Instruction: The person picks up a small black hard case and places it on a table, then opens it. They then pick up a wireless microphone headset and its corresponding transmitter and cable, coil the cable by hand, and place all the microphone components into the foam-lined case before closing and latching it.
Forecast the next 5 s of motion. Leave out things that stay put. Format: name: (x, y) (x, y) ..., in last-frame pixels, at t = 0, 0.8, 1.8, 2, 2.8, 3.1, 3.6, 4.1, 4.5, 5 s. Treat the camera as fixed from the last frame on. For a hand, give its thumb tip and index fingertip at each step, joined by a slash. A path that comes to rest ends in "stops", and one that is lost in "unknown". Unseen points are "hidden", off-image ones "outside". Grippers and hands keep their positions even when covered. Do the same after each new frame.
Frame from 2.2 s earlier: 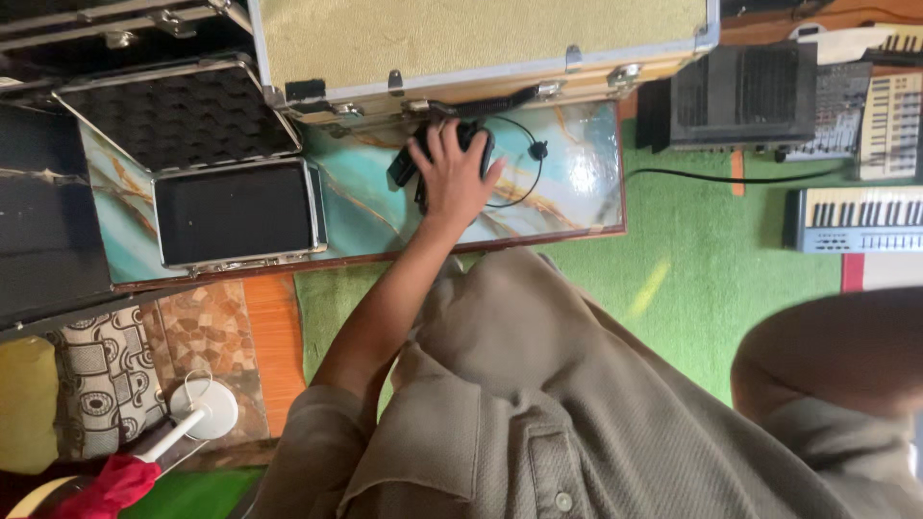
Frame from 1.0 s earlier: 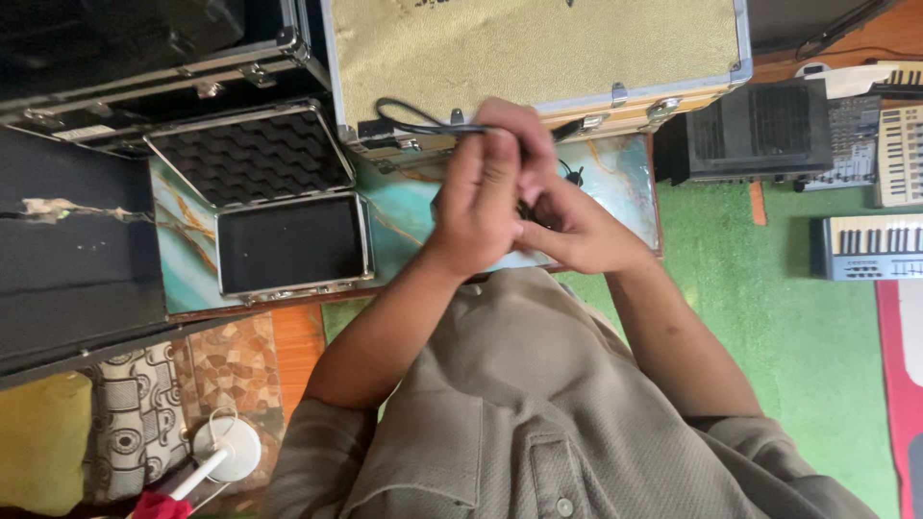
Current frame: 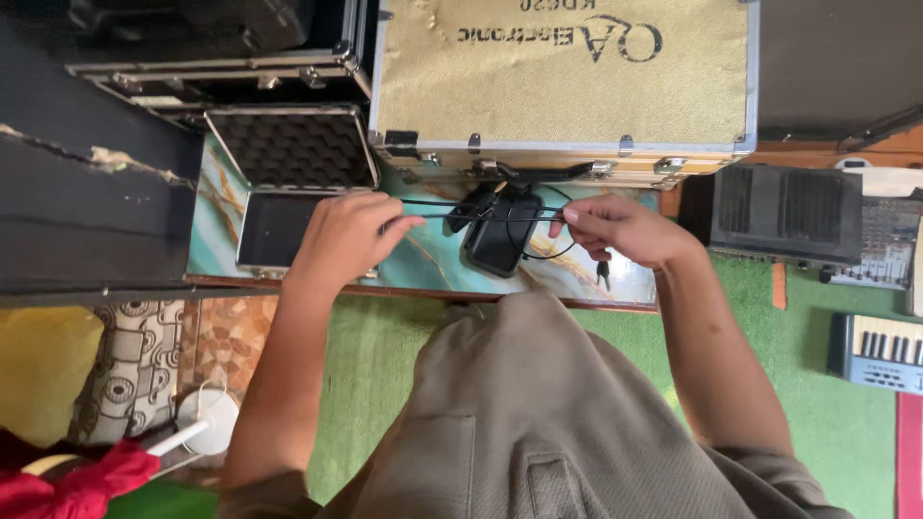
black audio cable: (476, 211) (497, 289) (319, 399) (305, 420) (311, 374) (332, 366) (334, 329) (371, 253) (391, 250) (384, 252)
left hand: (417, 223)/(390, 222) (446, 313)/(439, 279) (214, 465)/(238, 468) (215, 487)/(225, 479) (220, 424)/(248, 441) (230, 412)/(261, 419) (271, 322)/(281, 340) (321, 250)/(308, 252) (356, 256)/(357, 235) (365, 251)/(375, 240)
right hand: (566, 215)/(557, 243) (507, 285)/(500, 301) (301, 431)/(311, 432) (269, 463)/(273, 454) (278, 464)/(284, 421) (299, 445)/(312, 418) (308, 354)/(321, 340) (369, 258)/(381, 250) (397, 248)/(401, 239) (378, 248)/(387, 244)

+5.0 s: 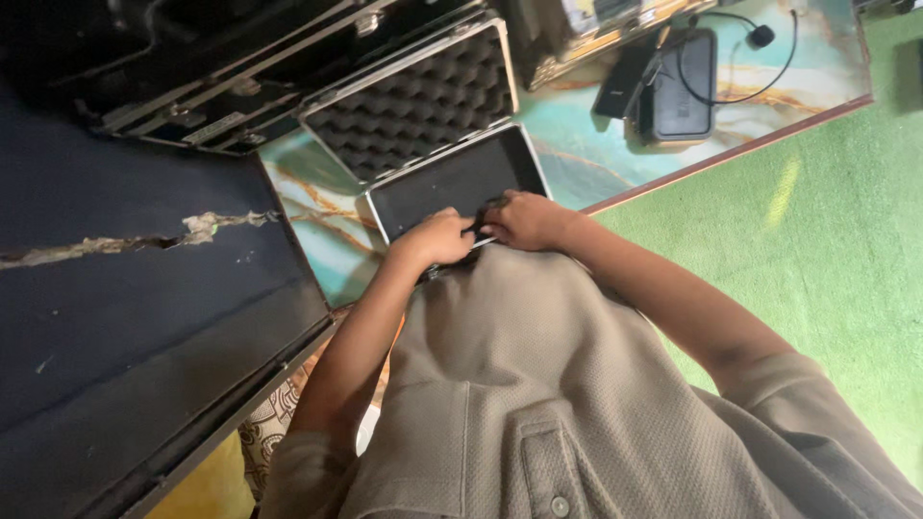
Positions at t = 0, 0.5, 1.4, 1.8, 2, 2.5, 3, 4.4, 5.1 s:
black audio cable: (477, 231) (469, 224) (487, 210) (435, 212) (435, 212) (435, 212) (435, 212) (478, 168) (474, 186)
small black plastic hard case: (681, 85) (681, 85) (681, 85) (681, 85) (681, 85) (685, 76) (684, 106) (480, 91) (450, 138)
left hand: (471, 237)/(475, 222) (480, 237)/(471, 217) (501, 218)/(489, 175) (614, 174)/(614, 129) (633, 147)/(626, 105) (638, 138)/(633, 104) (627, 136)/(613, 89) (457, 170)/(449, 146) (463, 210)/(471, 193)
right hand: (491, 231)/(494, 224) (485, 235)/(478, 220) (518, 202)/(509, 174) (618, 163)/(645, 130) (645, 148)/(691, 121) (656, 130)/(682, 114) (686, 148)/(694, 127) (536, 97)/(537, 63) (498, 120)/(493, 99)

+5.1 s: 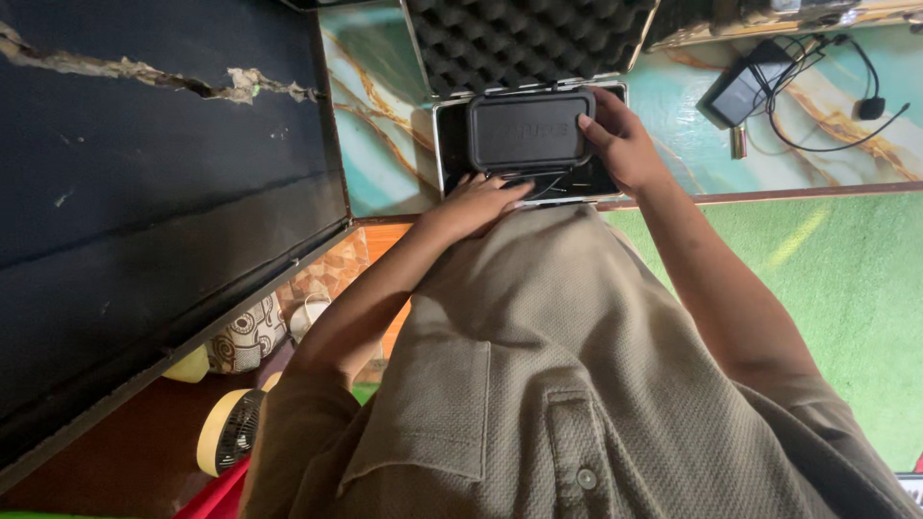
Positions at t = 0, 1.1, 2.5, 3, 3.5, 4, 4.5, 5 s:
small black plastic hard case: (529, 131) (528, 133) (519, 111) stops
black bodypack transmitter: (744, 84) (744, 84) (744, 84) (724, 38) (764, 27) (669, 78) (626, 106) (635, 102)
black headset microphone: (836, 101) (836, 101) (836, 101) (794, 49) (771, 65) (709, 88) (656, 114) (652, 114)
left hand: (521, 205)/(533, 186) (502, 163)/(477, 104) (725, 136)/(732, 103) (724, 73)/(676, 19) (735, 66)/(709, 6) (643, 94)/(613, 41) (593, 113)/(575, 78) (599, 113)/(577, 91)
right hand: (584, 119)/(583, 91) (578, 120)/(595, 121) (766, 131)/(775, 116) (766, 82)/(854, 15) (795, 46)/(796, 32) (721, 65)/(718, 46) (663, 80)/(656, 65) (665, 77)/(658, 64)

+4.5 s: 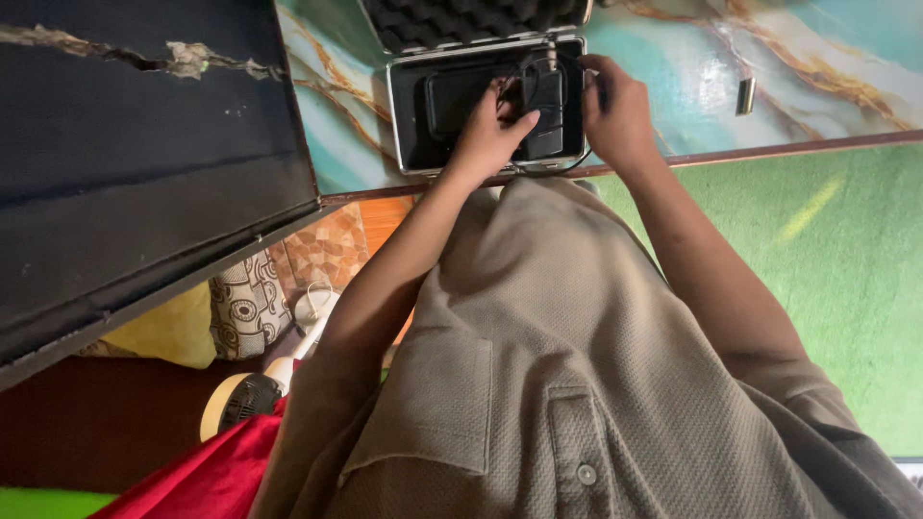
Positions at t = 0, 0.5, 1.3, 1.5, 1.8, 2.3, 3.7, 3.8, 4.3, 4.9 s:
black bodypack transmitter: (541, 111) (537, 110) (553, 110) (560, 116) stops
black headset microphone: (584, 112) (581, 113) (581, 112) (582, 110) (577, 108) (564, 108) (544, 95) (541, 98) (539, 88) (545, 97)
left hand: (535, 114)/(516, 81) (539, 114)/(518, 94) (532, 125)/(516, 81) (536, 114)/(521, 80) (531, 112)/(519, 86) (531, 110)/(526, 84) (526, 107)/(520, 79) (525, 106)/(517, 76) (513, 95)/(498, 87) (503, 114)/(479, 75)
right hand: (590, 77)/(583, 63) (592, 75)/(585, 62) (592, 83)/(584, 67) (592, 80)/(585, 67) (586, 94)/(577, 58) (579, 102)/(574, 36) (551, 95)/(556, 74) (554, 92)/(556, 70) (575, 73)/(571, 65) (557, 87)/(582, 31)

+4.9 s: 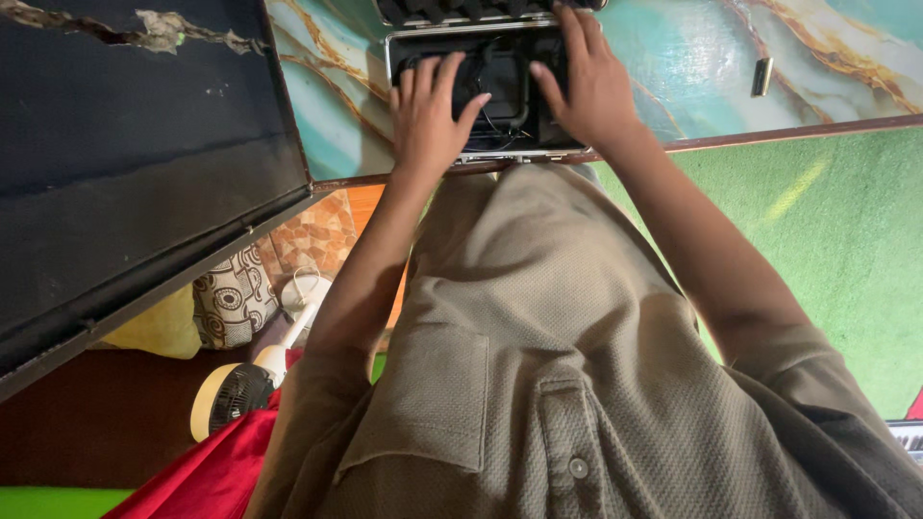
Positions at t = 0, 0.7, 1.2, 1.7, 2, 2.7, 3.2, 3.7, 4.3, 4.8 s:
small foam-lined aluminium case: (490, 75) (490, 75) (490, 75) (490, 75) (490, 75) (490, 75) (490, 75) (490, 75) (490, 75) (557, 81)
AA battery: (761, 76) (761, 76) (760, 35) (746, 34) (738, 38) (755, 21) (628, 35) (518, 45) (486, 105) hidden
left hand: (485, 98)/(459, 56) (495, 112)/(468, 45) (491, 110)/(475, 53) (499, 111)/(489, 55) (519, 110)/(511, 48) (557, 119)/(554, 60) (529, 111)/(517, 51) (495, 121)/(473, 63) (460, 38)/outside (447, 76)/(409, 48)
right hand: (541, 69)/(566, 9) (627, 68)/(658, 21) (739, 62)/(747, 34) (727, 58)/(724, 46) (714, 64)/(709, 52) (698, 61)/(702, 43) (600, 72)/(599, 52) (520, 61)/(517, 39) outside outside

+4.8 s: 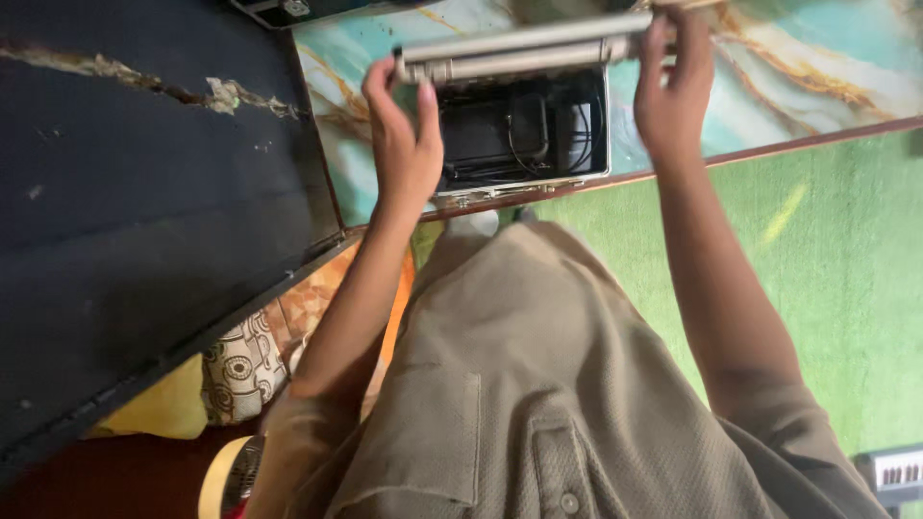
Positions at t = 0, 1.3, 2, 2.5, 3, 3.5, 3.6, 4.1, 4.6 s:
small foam-lined aluminium case: (519, 115) (540, 78) (526, 90) (516, 141) (505, 144) (506, 129) (505, 132) (498, 123) (495, 126)
left hand: (428, 89)/(392, 59) (457, 121)/(439, 96) (450, 120)/(430, 94) (444, 109)/(429, 104) (535, 166)/(537, 78) (558, 170)/(545, 69) (565, 161)/(546, 67) (555, 133)/(538, 69) (550, 131)/(535, 68)
right hand: (648, 36)/(661, 12) (585, 141)/(638, 85) (604, 143)/(649, 45) (588, 163)/(622, 69) (581, 166)/(616, 70) (589, 162)/(616, 70) (592, 154)/(610, 66) (594, 138)/(596, 86) (591, 127)/(591, 81)

